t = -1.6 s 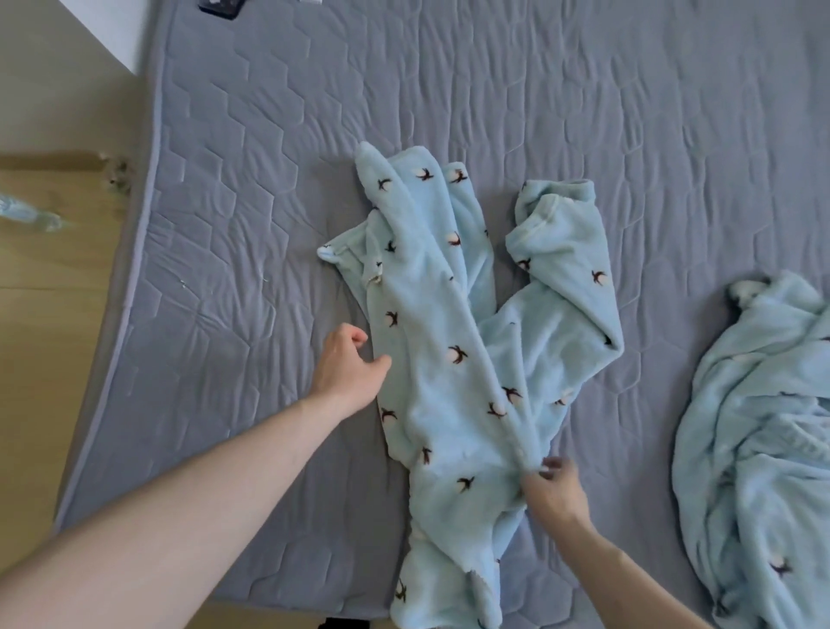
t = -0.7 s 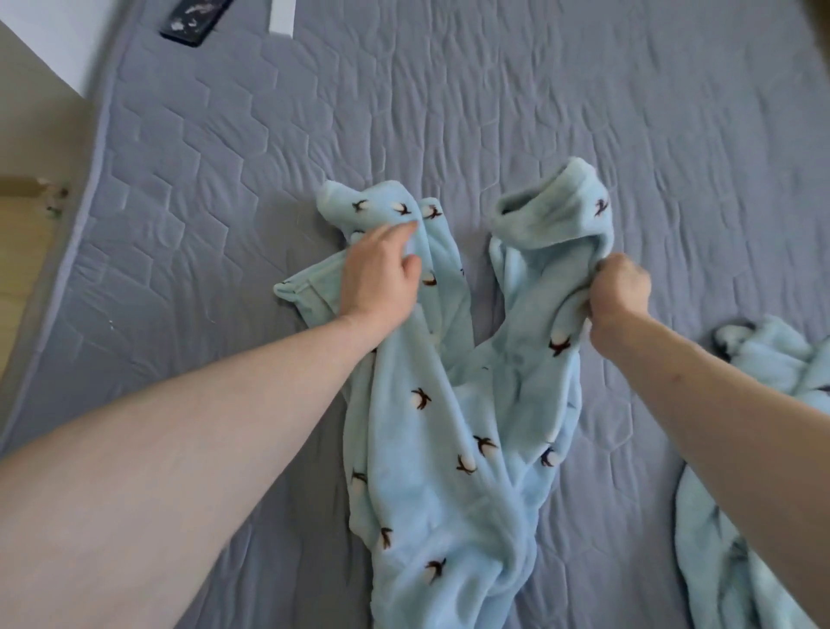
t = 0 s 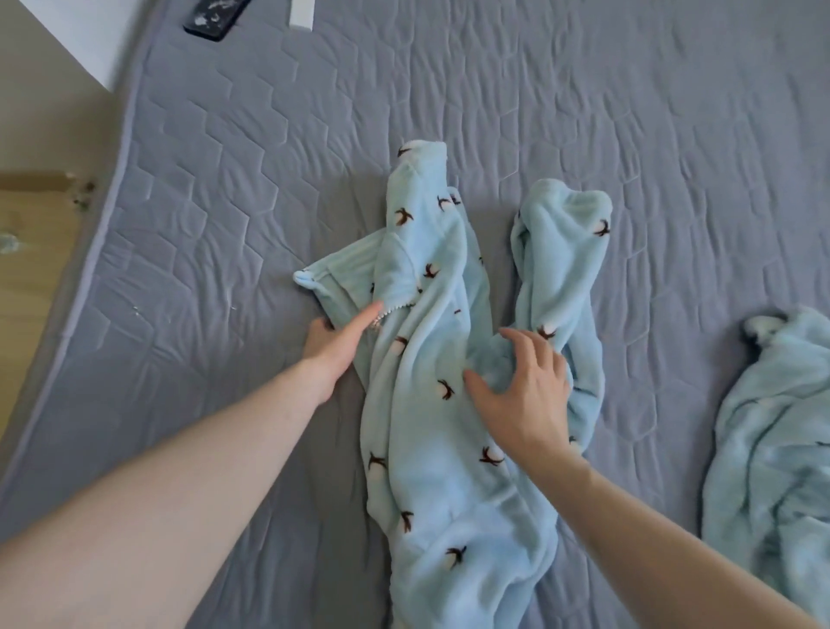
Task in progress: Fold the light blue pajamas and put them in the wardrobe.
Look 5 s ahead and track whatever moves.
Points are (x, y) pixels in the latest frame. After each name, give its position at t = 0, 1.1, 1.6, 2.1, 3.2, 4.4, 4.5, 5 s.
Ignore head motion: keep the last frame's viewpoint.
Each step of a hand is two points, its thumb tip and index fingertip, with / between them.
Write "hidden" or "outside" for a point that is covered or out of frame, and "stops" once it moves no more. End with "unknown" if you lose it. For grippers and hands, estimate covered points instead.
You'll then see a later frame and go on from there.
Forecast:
light blue pajama top: (467, 396) (487, 395) (478, 401) (472, 416) (481, 465) (485, 373) (485, 376) (478, 565)
left hand: (383, 299)/(344, 317) (455, 309)/(398, 299) (429, 361)/(387, 357) outside/(407, 613) outside (461, 438)/(387, 422) (454, 438)/(412, 434) outside
right hand: (471, 370)/(504, 330) (557, 358)/(566, 342) (552, 387)/(603, 364) (507, 534)/(542, 511) outside (496, 454)/(571, 459) (493, 464)/(531, 471) outside

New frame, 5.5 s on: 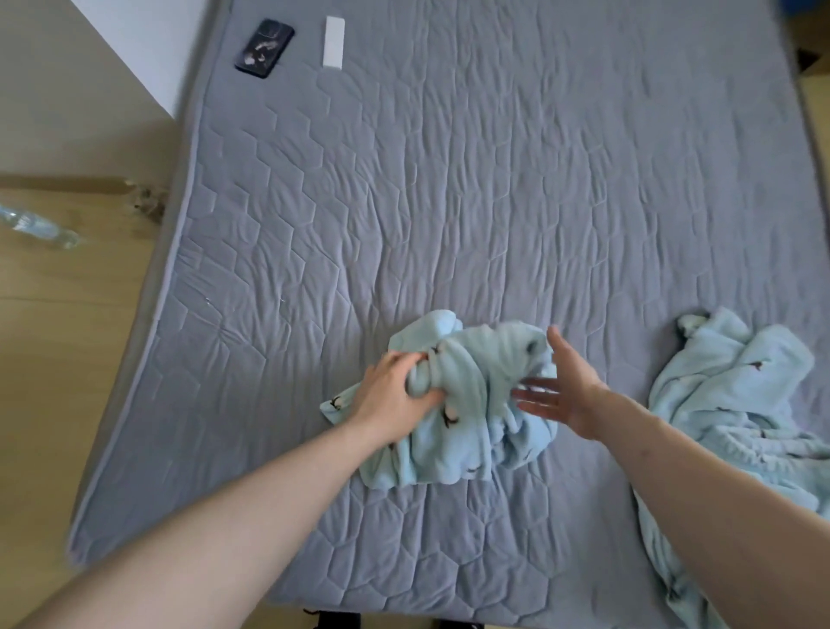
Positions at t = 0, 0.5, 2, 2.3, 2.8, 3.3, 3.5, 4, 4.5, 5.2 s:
left hand: (446, 389)/(424, 350) (423, 373)/(357, 374) unknown
right hand: (538, 326)/(530, 358) (478, 370)/(538, 349) unknown

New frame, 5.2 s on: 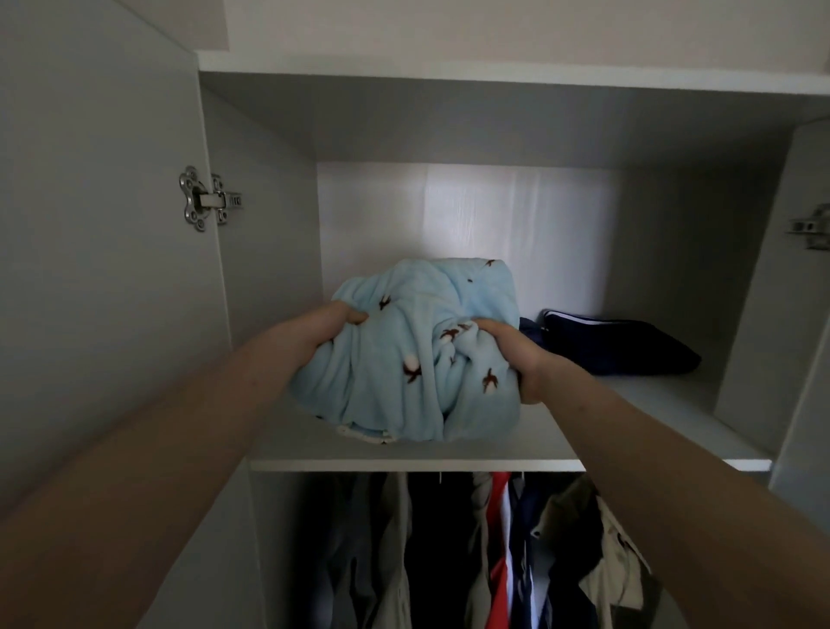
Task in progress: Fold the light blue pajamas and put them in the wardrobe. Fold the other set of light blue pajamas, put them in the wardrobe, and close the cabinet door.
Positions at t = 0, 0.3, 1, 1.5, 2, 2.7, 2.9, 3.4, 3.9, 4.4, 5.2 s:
light blue pajama top: (412, 353) (389, 374) (363, 367) (353, 368) (353, 368) hidden hidden hidden hidden hidden hidden
left hand: (366, 321)/(368, 328) (354, 346)/(342, 350) (405, 357)/(385, 331) (466, 409)/(480, 381) outside unknown
right hand: (465, 323)/(453, 350) (442, 350)/(433, 380) (426, 361)/(423, 359) (530, 441)/(537, 406) outside unknown

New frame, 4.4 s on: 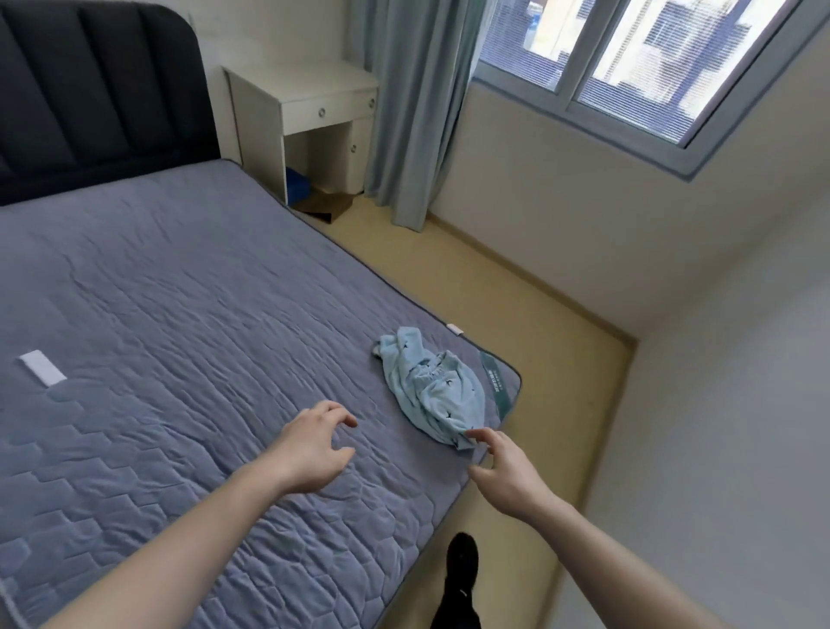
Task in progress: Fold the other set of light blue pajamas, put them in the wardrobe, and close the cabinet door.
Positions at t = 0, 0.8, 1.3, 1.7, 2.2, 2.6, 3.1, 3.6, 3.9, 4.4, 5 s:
light blue pajama pants: (432, 386) (432, 386) (434, 375) (437, 328) (374, 344) (248, 300) (111, 94) (265, 443) (296, 486) (304, 486) (301, 453)
left hand: (354, 446)/(356, 424) (393, 372)/(391, 367) (394, 395)/(390, 388) (405, 358)/(402, 315) (275, 328)/(256, 332) outside outside (223, 575)/(238, 567) (287, 608)/(296, 603) (332, 527)/(341, 526) (407, 487)/(415, 480)
right hand: (469, 461)/(465, 431) (447, 360)/(449, 342) (437, 367)/(440, 359) (461, 323)/(453, 322) (417, 273)/(426, 269) (318, 160)/(330, 161) outside (365, 407)/(358, 409) (394, 467)/(386, 474) (415, 494)/(406, 499) (424, 450)/(413, 457)

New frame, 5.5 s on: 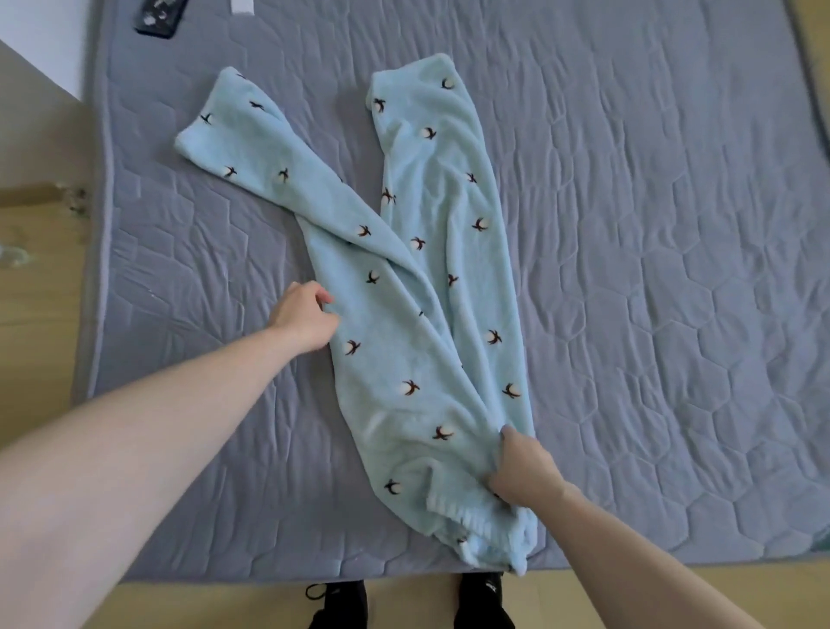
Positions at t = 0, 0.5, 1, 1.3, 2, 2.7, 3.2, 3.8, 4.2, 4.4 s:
light blue pajama pants: (418, 318) (420, 323) (414, 318) (434, 297) (454, 324) (447, 327) (442, 289) (438, 261) (440, 270) (433, 316)
left hand: (330, 315)/(327, 303) (346, 265)/(317, 251) (335, 235)/(322, 200) (376, 167)/(339, 113) (431, 274)/(408, 236) (422, 543)/(424, 533) (385, 401)/(391, 416) (408, 349)/(368, 347) (409, 365)/(385, 369) (389, 429)/(368, 429)
right hand: (488, 474)/(499, 453) (459, 436)/(487, 392) (430, 364)/(424, 363) (476, 365)/(461, 359) (502, 403)/(526, 402) (498, 526)/(501, 503) (500, 415)/(490, 427) (476, 342)/(533, 333) (476, 357)/(495, 364) (476, 419)/(495, 424)

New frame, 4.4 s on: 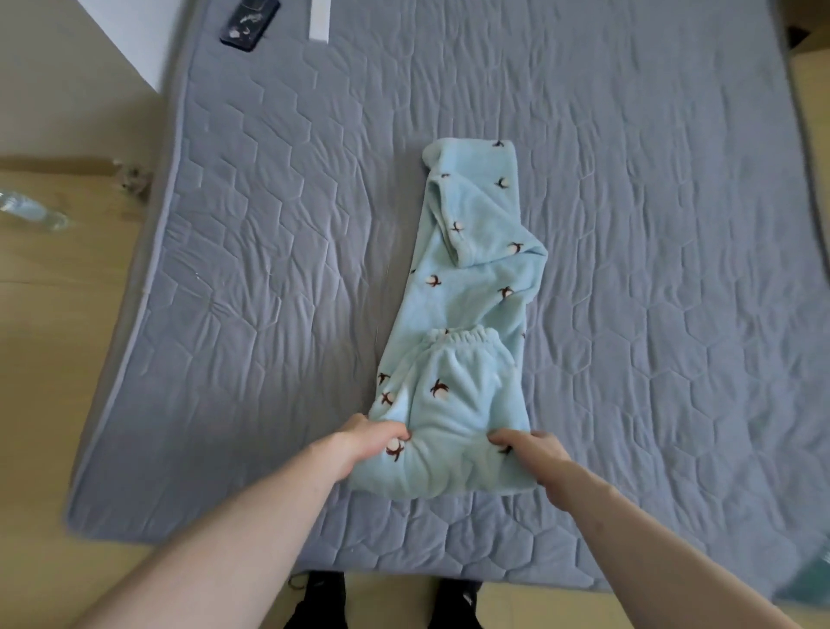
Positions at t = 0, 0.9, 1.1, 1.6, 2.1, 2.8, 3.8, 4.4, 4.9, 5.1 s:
light blue pajama pants: (460, 337) (460, 371) (456, 352) (455, 349) (449, 376) (269, 455) hidden hidden hidden hidden
left hand: (409, 437)/(385, 434) (407, 300)/(411, 338) (403, 269)/(388, 287) (470, 294)/(438, 226) (440, 341)/(428, 335) (95, 362)/(177, 365) unknown
right hand: (489, 438)/(505, 446) (538, 360)/(533, 368) (531, 307)/(532, 321) (463, 407)/(494, 409) (489, 377)/(515, 377) (396, 377)/(433, 369) unknown

